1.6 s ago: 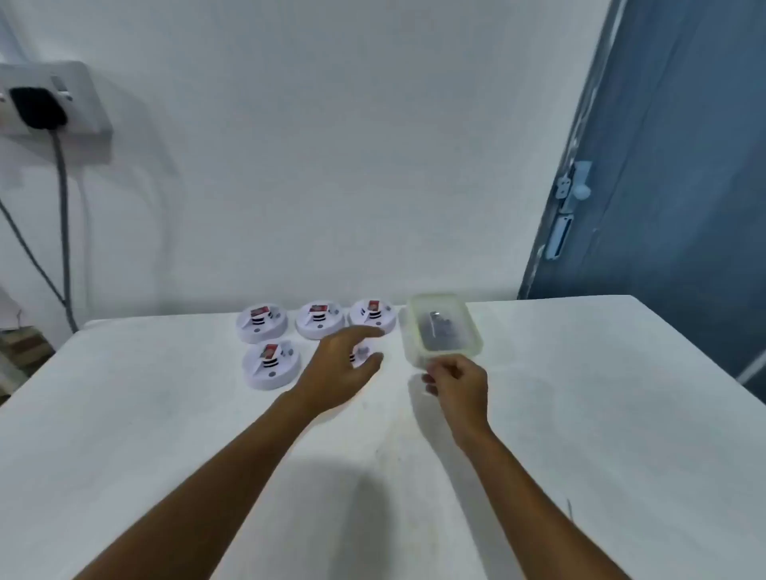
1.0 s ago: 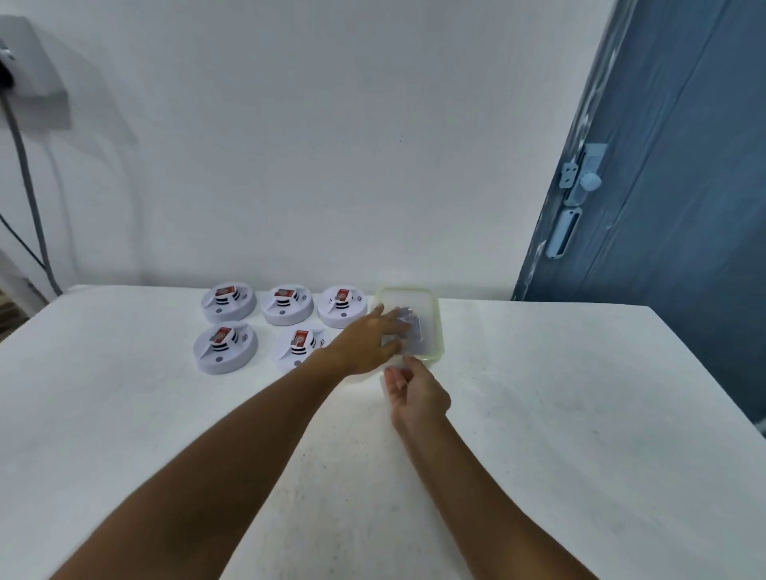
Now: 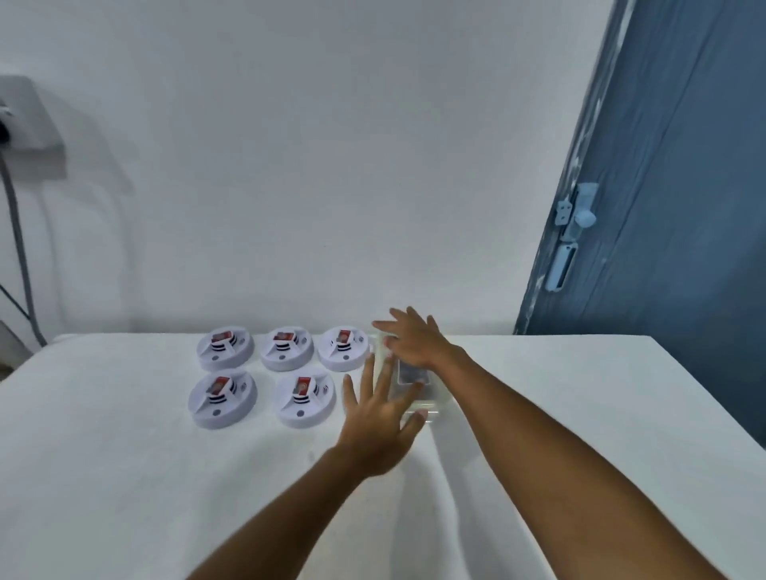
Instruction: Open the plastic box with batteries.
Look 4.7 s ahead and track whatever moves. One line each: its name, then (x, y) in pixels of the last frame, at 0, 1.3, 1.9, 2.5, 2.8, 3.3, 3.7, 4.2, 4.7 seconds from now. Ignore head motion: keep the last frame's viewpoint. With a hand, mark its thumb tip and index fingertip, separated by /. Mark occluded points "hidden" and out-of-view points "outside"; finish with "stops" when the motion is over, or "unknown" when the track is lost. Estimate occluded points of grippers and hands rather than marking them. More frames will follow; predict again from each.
clear plastic battery box: (414, 389) (426, 392) (429, 392) (429, 392) (432, 392) (427, 389) (429, 386) (429, 392) (425, 404)
green-rimmed plastic lid: (413, 374) (427, 378) (429, 379) (428, 378) (431, 381) (428, 377) (430, 375) (429, 378) (425, 390)
left hand: (425, 406)/(425, 371) (402, 387)/(397, 373) (409, 388)/(398, 373) (423, 416)/(419, 383) (414, 380)/(406, 360) (415, 377)/(406, 351) (414, 379)/(406, 350) (419, 380)/(414, 362) (415, 422)/(419, 385)
right hand: (388, 334)/(375, 323) (425, 396)/(433, 405) (431, 395)/(437, 403) (437, 356)/(434, 341) (453, 371)/(474, 387) (440, 412)/(443, 421) (423, 409)/(424, 421) (458, 408)/(477, 394) (402, 345)/(394, 332)

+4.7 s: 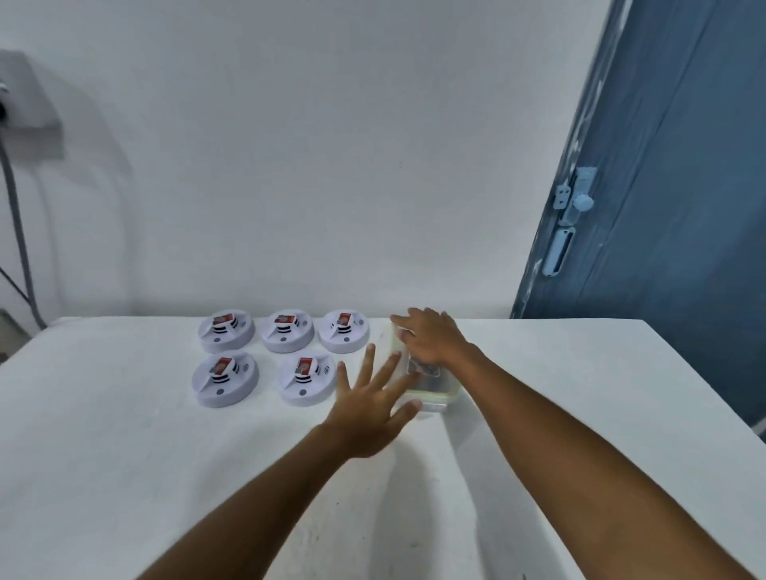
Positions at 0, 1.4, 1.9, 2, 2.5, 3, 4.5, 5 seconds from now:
clear plastic battery box: (425, 383) (432, 376) (432, 380) (433, 381) (426, 379) (417, 375) stops
green-rimmed plastic lid: (425, 370) (432, 364) (432, 365) (432, 365) (425, 367) (416, 362) (509, 362) (496, 376)
left hand: (416, 400)/(419, 365) (402, 365)/(398, 337) (411, 376)/(412, 355) (420, 394)/(422, 373) (399, 359)/(398, 342) (388, 357)/(370, 348) (390, 347)/(379, 326) (384, 360)/(380, 346)
right hand: (402, 327)/(394, 315) (439, 383)/(437, 389) (468, 353)/(472, 332) (453, 334)/(452, 310) (448, 368)/(471, 378) (441, 366)/(450, 372) (549, 355)/(536, 363) (537, 366)/(544, 371)

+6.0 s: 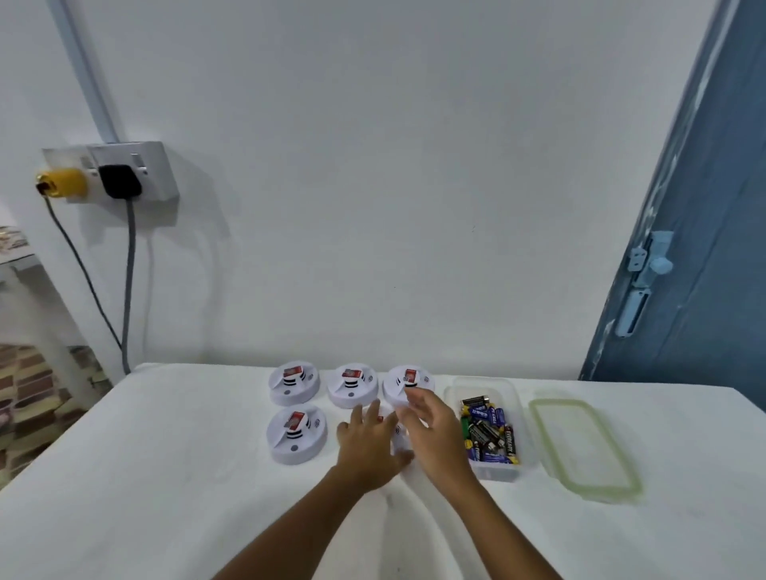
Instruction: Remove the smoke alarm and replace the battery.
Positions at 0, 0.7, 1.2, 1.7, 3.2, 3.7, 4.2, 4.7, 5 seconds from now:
white round smoke alarm: (385, 435) (346, 385) (342, 397) (260, 432) (592, 413) (594, 414) (574, 406) stops
white alarm mounting plate: hidden (354, 382) (355, 389) (341, 486) (320, 520) stops
black AA battery: hidden hidden hidden (266, 439) (618, 419) (612, 419) (620, 471) stops
black AA battery: hidden hidden hidden (269, 448) (631, 427) (631, 426) (608, 413) stops
left hand: (410, 448)/(395, 408) (331, 361)/(365, 358) (336, 368)/(364, 369) (237, 414)/(273, 404) (563, 381)/(598, 386) (568, 384)/(600, 389) (556, 377)/(575, 379) (553, 372)/(580, 377) (555, 373)/(587, 380)
right hand: (401, 406)/(404, 387) (340, 399)/(363, 353) (353, 411)/(357, 364) (338, 518)/(346, 477) (602, 430)/(613, 417) (603, 420)/(620, 417) (605, 454)/(597, 445) (582, 415)/(575, 391) (584, 416)/(572, 399)

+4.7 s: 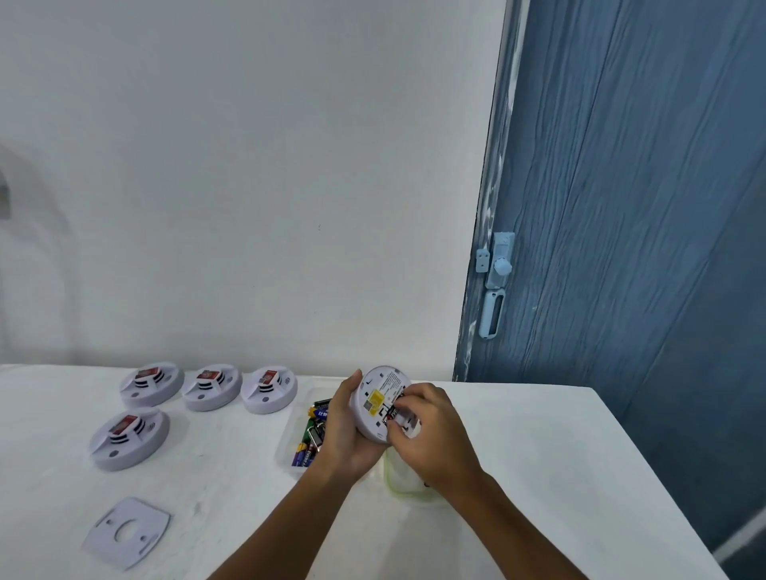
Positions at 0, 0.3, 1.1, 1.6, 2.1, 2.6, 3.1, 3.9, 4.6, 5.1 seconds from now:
white round smoke alarm: (385, 404) (384, 404) (368, 395) (338, 400) (253, 409) (254, 417) (247, 408) (248, 395) (254, 392) (250, 388)
black AA battery: (402, 417) (400, 421) (427, 412) (440, 473) (431, 471) (422, 469) stops
blue and yellow AA battery: hidden hidden hidden hidden hidden hidden (313, 407) (265, 395) (269, 406) (265, 403)
left hand: (366, 373)/(400, 378) (370, 374)/(403, 381) (352, 363)/(380, 369) (319, 369)/(353, 373) (229, 383)/(267, 378) (229, 386)/(270, 381) (222, 382)/(261, 376) (223, 368)/(265, 364) (226, 365)/(267, 363) (224, 364)/(259, 361)
right hand: (387, 417)/(392, 393) (389, 418)/(389, 401) (435, 395)/(429, 392) (438, 447)/(434, 444) (346, 420)/(332, 421) (334, 440)/(328, 444) (313, 416)/(308, 393) (271, 381)/(275, 375) (272, 384)/(276, 377) (290, 407)/(278, 379)

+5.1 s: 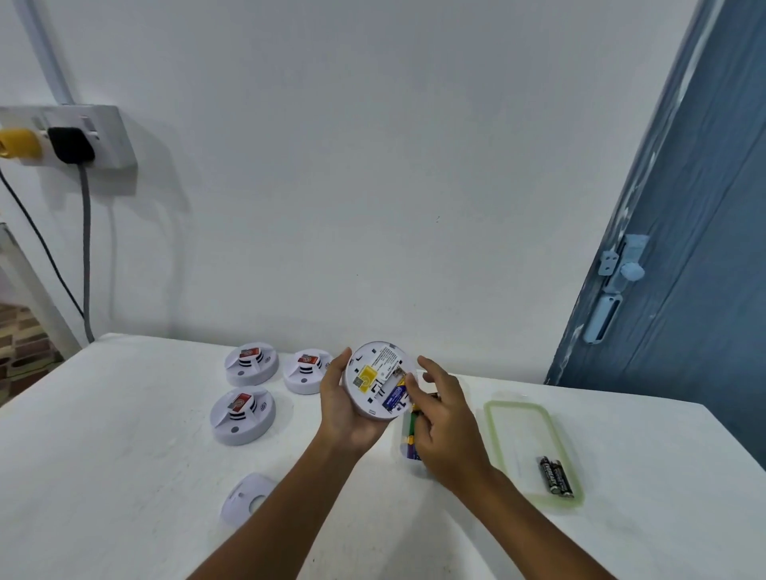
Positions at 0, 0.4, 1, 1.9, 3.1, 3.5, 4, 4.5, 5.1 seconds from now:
white round smoke alarm: (381, 379) (378, 399) (374, 402) (378, 395) (376, 394) (374, 393) (377, 394) (381, 394) (390, 390)
blue and yellow AA battery: (396, 396) (392, 414) (391, 414) (394, 407) (393, 407) (390, 409) (391, 410) (391, 413) (409, 399)
blue and yellow AA battery: hidden hidden hidden (434, 393) (443, 390) (430, 398) (412, 402) (399, 404) (402, 395)
left hand: (353, 353)/(392, 353) (355, 370)/(387, 366) (349, 374)/(383, 370) (349, 366)/(382, 364) (350, 367)/(384, 366) (350, 366)/(386, 365) (352, 365)/(389, 365) (356, 366)/(394, 369) (368, 362)/(406, 365)
right hand: (424, 402)/(405, 372) (449, 401)/(431, 403) (417, 446)/(416, 428) (436, 394)/(423, 371) (441, 390)/(426, 378) (428, 393)/(429, 391) (411, 400)/(408, 386) (398, 414)/(397, 390) (388, 422)/(418, 395)

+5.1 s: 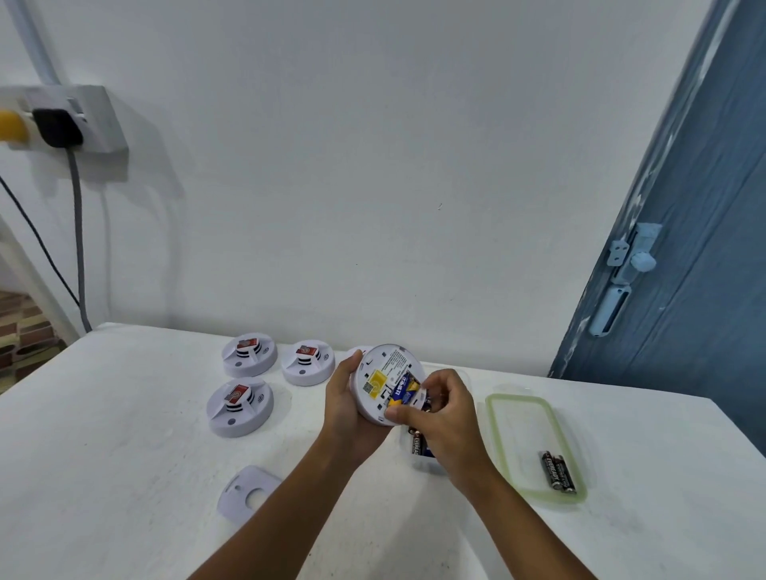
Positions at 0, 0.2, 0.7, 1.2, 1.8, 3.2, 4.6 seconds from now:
white round smoke alarm: (389, 384) (392, 384) (390, 388) (392, 394) (387, 393) (196, 438) (184, 435)
white alarm mounting plate: (251, 497) (251, 497) (251, 497) (251, 497) (251, 497) (228, 508) (143, 438)
blue and yellow AA battery: (408, 393) (410, 392) (405, 405) (405, 414) (401, 414) (213, 452) hidden
blue and yellow AA battery: (401, 389) (402, 388) (398, 395) (398, 403) (395, 402) (206, 443) hidden
left hand: (365, 355)/(406, 358) (366, 353)/(408, 358) (364, 354)/(406, 358) (370, 359)/(407, 363) (360, 357)/(406, 367) (174, 408)/(218, 402) (164, 399)/(212, 395)
right hand: (386, 416)/(417, 388) (385, 409)/(426, 366) (415, 382)/(415, 354) (403, 388)/(413, 370) (405, 393)/(411, 370) (255, 484)/(264, 461) (158, 452)/(178, 386)

